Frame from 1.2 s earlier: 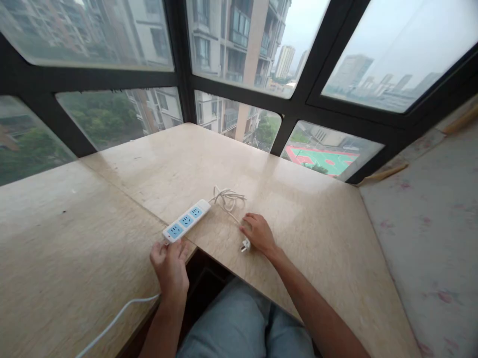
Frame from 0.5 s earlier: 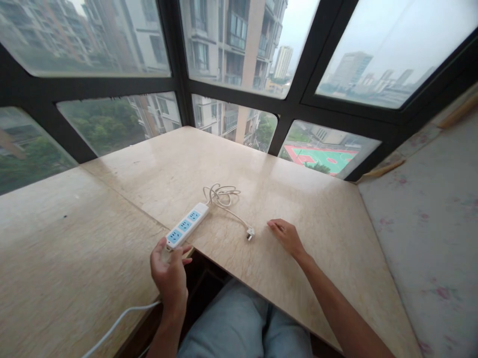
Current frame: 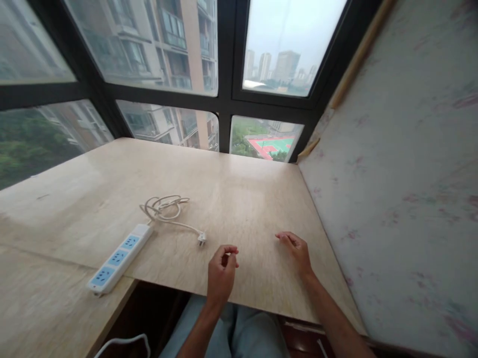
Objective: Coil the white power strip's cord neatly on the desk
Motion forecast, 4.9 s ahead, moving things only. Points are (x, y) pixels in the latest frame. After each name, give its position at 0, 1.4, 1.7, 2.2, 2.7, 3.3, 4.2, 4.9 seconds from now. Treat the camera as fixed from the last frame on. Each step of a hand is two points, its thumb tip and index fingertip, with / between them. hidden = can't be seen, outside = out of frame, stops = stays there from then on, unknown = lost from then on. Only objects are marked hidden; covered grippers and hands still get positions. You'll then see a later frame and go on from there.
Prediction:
left hand: (234, 253)/(237, 251) (250, 252)/(257, 251) (250, 252)/(256, 250) (250, 253)/(256, 251) (249, 253)/(257, 251) (249, 254)/(256, 252) (250, 260)/(254, 263) (254, 259)/(256, 260)
right hand: (282, 234)/(277, 237) (280, 232)/(277, 236) (277, 233)/(273, 237) (276, 236)/(273, 240) (275, 237)/(273, 242) (263, 256)/(257, 258) (255, 271)/(252, 273) (257, 267)/(258, 274)

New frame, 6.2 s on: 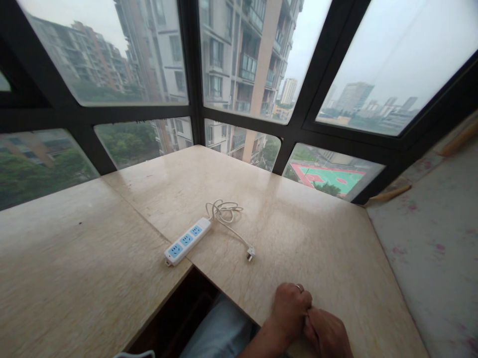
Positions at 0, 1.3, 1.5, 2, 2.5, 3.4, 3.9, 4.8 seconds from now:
white power strip with cord: (187, 241) (191, 249) (202, 257) (237, 272) (214, 254) (205, 235) (208, 235) (202, 263)
left hand: (313, 314)/(306, 309) (218, 232)/(215, 222) (229, 240)/(227, 231) (269, 268)/(268, 262) (244, 242)/(239, 237) (228, 242)/(233, 231) (260, 249)/(268, 246) (255, 274)/(269, 266)
right hand: (307, 317)/(308, 327) (313, 299)/(316, 320) (314, 298)/(315, 319) (311, 289)/(308, 285) (355, 294)/(346, 291) (360, 289)/(353, 286) (333, 295)/(325, 286) (277, 266)/(280, 251)

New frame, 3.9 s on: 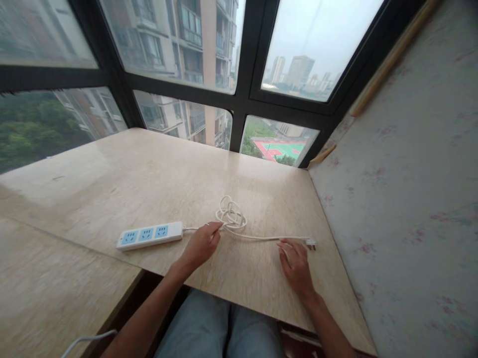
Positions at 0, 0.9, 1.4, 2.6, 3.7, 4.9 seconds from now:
white power strip with cord: (149, 236) (149, 269) (151, 239) (153, 238) (160, 217) (167, 213)
left hand: (217, 231)/(226, 226) (215, 257)/(227, 244) (204, 249)/(215, 249) (190, 237)/(184, 231) (192, 207)/(187, 214) (211, 237)/(213, 224)
right hand: (283, 250)/(277, 245) (235, 242)/(238, 227) (240, 241)/(241, 230) (276, 245)/(272, 241) (267, 228)/(263, 229) (216, 218)/(217, 218)

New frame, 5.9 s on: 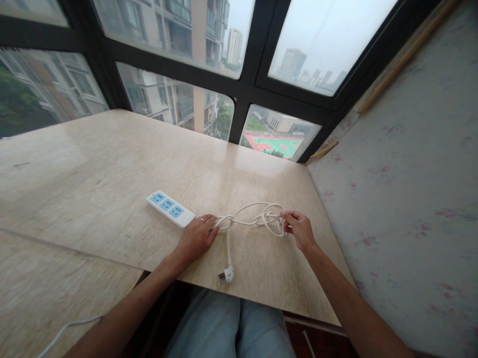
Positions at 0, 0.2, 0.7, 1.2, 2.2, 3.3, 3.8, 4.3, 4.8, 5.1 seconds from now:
right hand: (281, 213)/(282, 217) (282, 217)/(284, 218) (255, 196)/(251, 195) (264, 206)/(263, 208) (234, 216)/(235, 218) (257, 201)/(256, 202) (259, 211)/(257, 213) (254, 216)/(249, 212) (245, 208)/(243, 206) (287, 198)/(289, 199)

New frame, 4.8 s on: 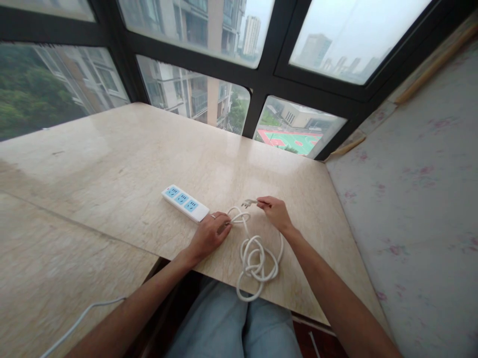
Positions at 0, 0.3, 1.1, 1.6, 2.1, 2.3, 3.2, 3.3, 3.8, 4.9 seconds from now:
white power strip with cord: (185, 203) (186, 204) (186, 201) (193, 203) (193, 206) (194, 207) (190, 208) (192, 208) (196, 208) (197, 210)
left hand: (230, 225)/(231, 223) (229, 224)/(231, 220) (220, 214)/(220, 209) (266, 257)/(282, 248) (262, 268)/(269, 264) (266, 261)/(269, 257) (278, 253)/(273, 255) (277, 253)/(272, 257) (267, 256)/(265, 255) (246, 277)/(252, 273)
right hand: (257, 204)/(255, 202) (302, 196)/(304, 197) (336, 210)/(342, 214) (318, 228)/(317, 226) (281, 244)/(278, 253) (285, 244)/(285, 252) (281, 244)/(278, 249) (281, 244)/(277, 249) (289, 241)/(283, 244) (291, 242)/(285, 244)

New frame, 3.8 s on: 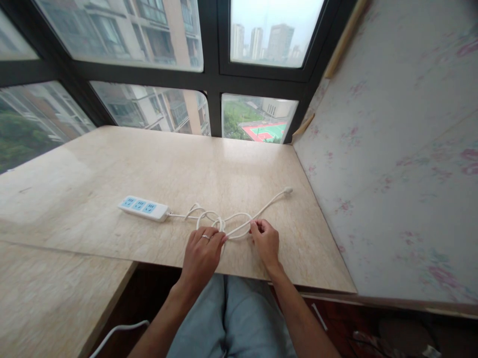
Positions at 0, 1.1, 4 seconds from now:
white power strip with cord: (143, 208) (142, 210) (118, 216)
left hand: (224, 238)/(226, 238) (201, 258)/(206, 253) (264, 203)/(259, 200)

